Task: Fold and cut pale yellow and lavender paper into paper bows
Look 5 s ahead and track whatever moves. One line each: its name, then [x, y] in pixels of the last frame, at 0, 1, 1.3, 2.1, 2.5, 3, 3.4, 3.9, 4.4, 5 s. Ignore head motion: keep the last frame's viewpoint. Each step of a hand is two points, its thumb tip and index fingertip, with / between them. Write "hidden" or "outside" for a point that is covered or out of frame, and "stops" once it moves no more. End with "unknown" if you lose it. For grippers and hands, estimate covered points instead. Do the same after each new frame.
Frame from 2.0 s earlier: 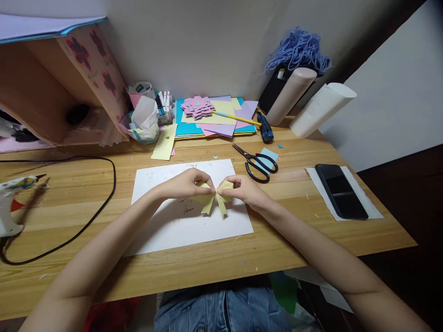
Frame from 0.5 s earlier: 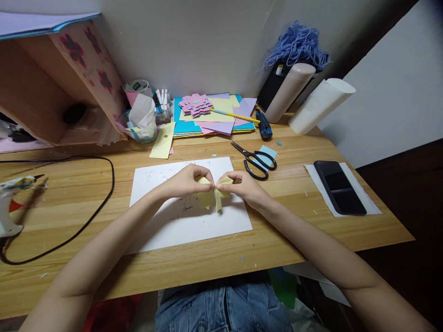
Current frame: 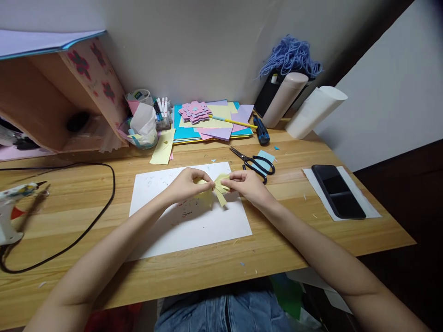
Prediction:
pale yellow paper bow: [215, 189] [216, 191] [215, 190] [213, 180] [208, 167] [213, 173] [213, 174] [210, 176] stops
left hand: [213, 185]/[214, 189] [217, 186]/[214, 190] [216, 185]/[213, 191] [213, 174]/[209, 181] [205, 167]/[206, 168] [211, 170]/[218, 174] [214, 176]/[215, 179] [215, 177]/[217, 181] [213, 178]/[212, 183] [213, 183]/[212, 187]
right hand: [220, 182]/[224, 189] [223, 177]/[234, 190] [220, 185]/[228, 193] [246, 156]/[241, 163] [220, 179]/[220, 180] [231, 168]/[229, 170] [229, 168]/[227, 167] [233, 169]/[223, 160] [226, 183]/[213, 177] [222, 191]/[224, 186]

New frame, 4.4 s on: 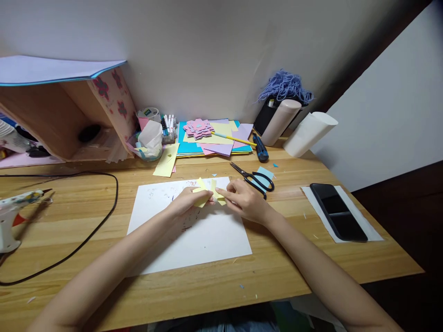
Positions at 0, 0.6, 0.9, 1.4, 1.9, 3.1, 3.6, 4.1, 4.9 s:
left hand: [215, 193]/[213, 197] [214, 197]/[213, 201] [214, 194]/[212, 194] [216, 196]/[215, 198] [219, 197]/[215, 189] stops
right hand: [226, 198]/[214, 191] [223, 206]/[225, 201] [223, 200]/[221, 201] [219, 202]/[219, 202] [220, 200]/[224, 199] [221, 198]/[223, 197] [221, 197]/[229, 195] [222, 195]/[221, 195] [223, 198]/[218, 193]

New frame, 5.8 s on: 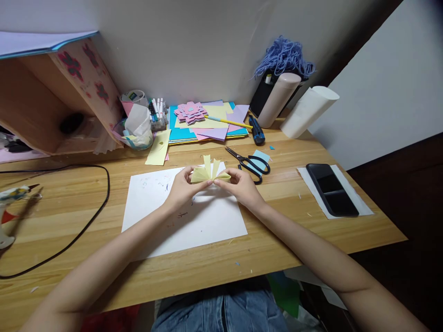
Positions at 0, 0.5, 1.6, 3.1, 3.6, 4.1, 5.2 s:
right hand: [216, 181]/[215, 180] [214, 181]/[214, 183] [212, 188]/[217, 195] [213, 183]/[215, 186] [214, 184]/[213, 183] [213, 184]/[213, 182] [216, 178]/[214, 176]

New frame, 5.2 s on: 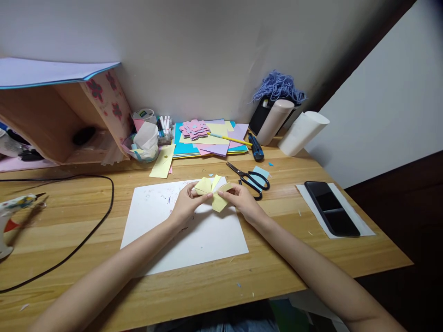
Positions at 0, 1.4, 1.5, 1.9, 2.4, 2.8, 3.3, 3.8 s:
pale yellow paper bow: [213, 191] [211, 187] [211, 187] [211, 194] [208, 196] [209, 199] stops
left hand: [212, 195]/[208, 183] [207, 193]/[206, 192] [207, 192]/[206, 191] [209, 202]/[208, 194] [206, 200]/[204, 193] [205, 201]/[206, 197] stops
right hand: [218, 193]/[216, 191] [223, 189]/[233, 183] [224, 188]/[232, 185] [227, 189]/[230, 189] [224, 193]/[226, 189] [225, 194]/[228, 185] [226, 188]/[228, 186] [223, 205]/[221, 199]

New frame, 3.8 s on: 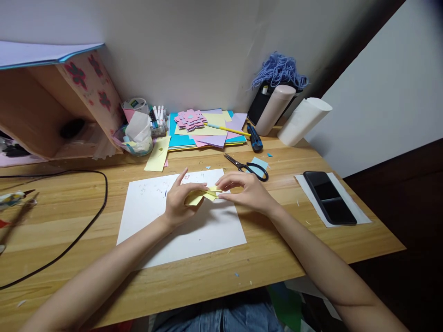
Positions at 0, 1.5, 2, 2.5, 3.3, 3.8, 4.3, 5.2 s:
pale yellow paper bow: [205, 195] [206, 182] [204, 184] [202, 190] [273, 154] [277, 150] [278, 154] [278, 154]
left hand: [202, 195]/[205, 189] [203, 178]/[197, 172] [208, 187]/[201, 196] [207, 192]/[194, 199] [244, 154]/[239, 151] [241, 160]/[242, 158] [236, 164]/[242, 166] [211, 148]/[213, 137]
right hand: [220, 198]/[218, 191] [220, 182]/[222, 182] [212, 194]/[211, 191] [207, 203]/[208, 199] [282, 147]/[280, 153] [286, 144]/[287, 145] [259, 160]/[258, 159] [245, 167]/[243, 169]

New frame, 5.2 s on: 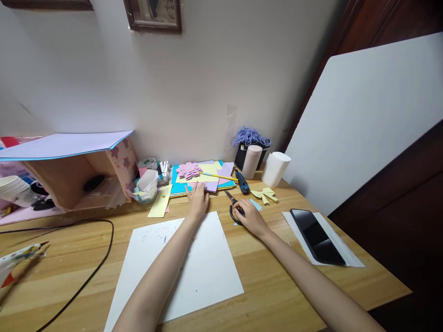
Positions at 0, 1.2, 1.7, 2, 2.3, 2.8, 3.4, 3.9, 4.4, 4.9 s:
lavender paper square: [205, 185] [207, 214] [191, 234] [186, 234] [190, 233] [190, 236] [196, 231] [195, 231] [192, 233] [193, 236]
left hand: [206, 194]/[208, 185] [204, 208]/[203, 210] [195, 233]/[191, 224] [193, 229]/[192, 221] [194, 229]/[191, 220] [188, 220]/[190, 219] [191, 228]/[194, 222] [190, 237]/[196, 221] [195, 229]/[196, 229] [193, 226]/[196, 241]
right hand: [236, 210]/[234, 211] [221, 221]/[220, 207] [204, 230]/[200, 228] [202, 240]/[196, 233] [200, 241]/[196, 226] [206, 237]/[202, 239] [212, 232]/[202, 233] [212, 223]/[204, 226] [204, 238]/[198, 241] [200, 234]/[205, 237]

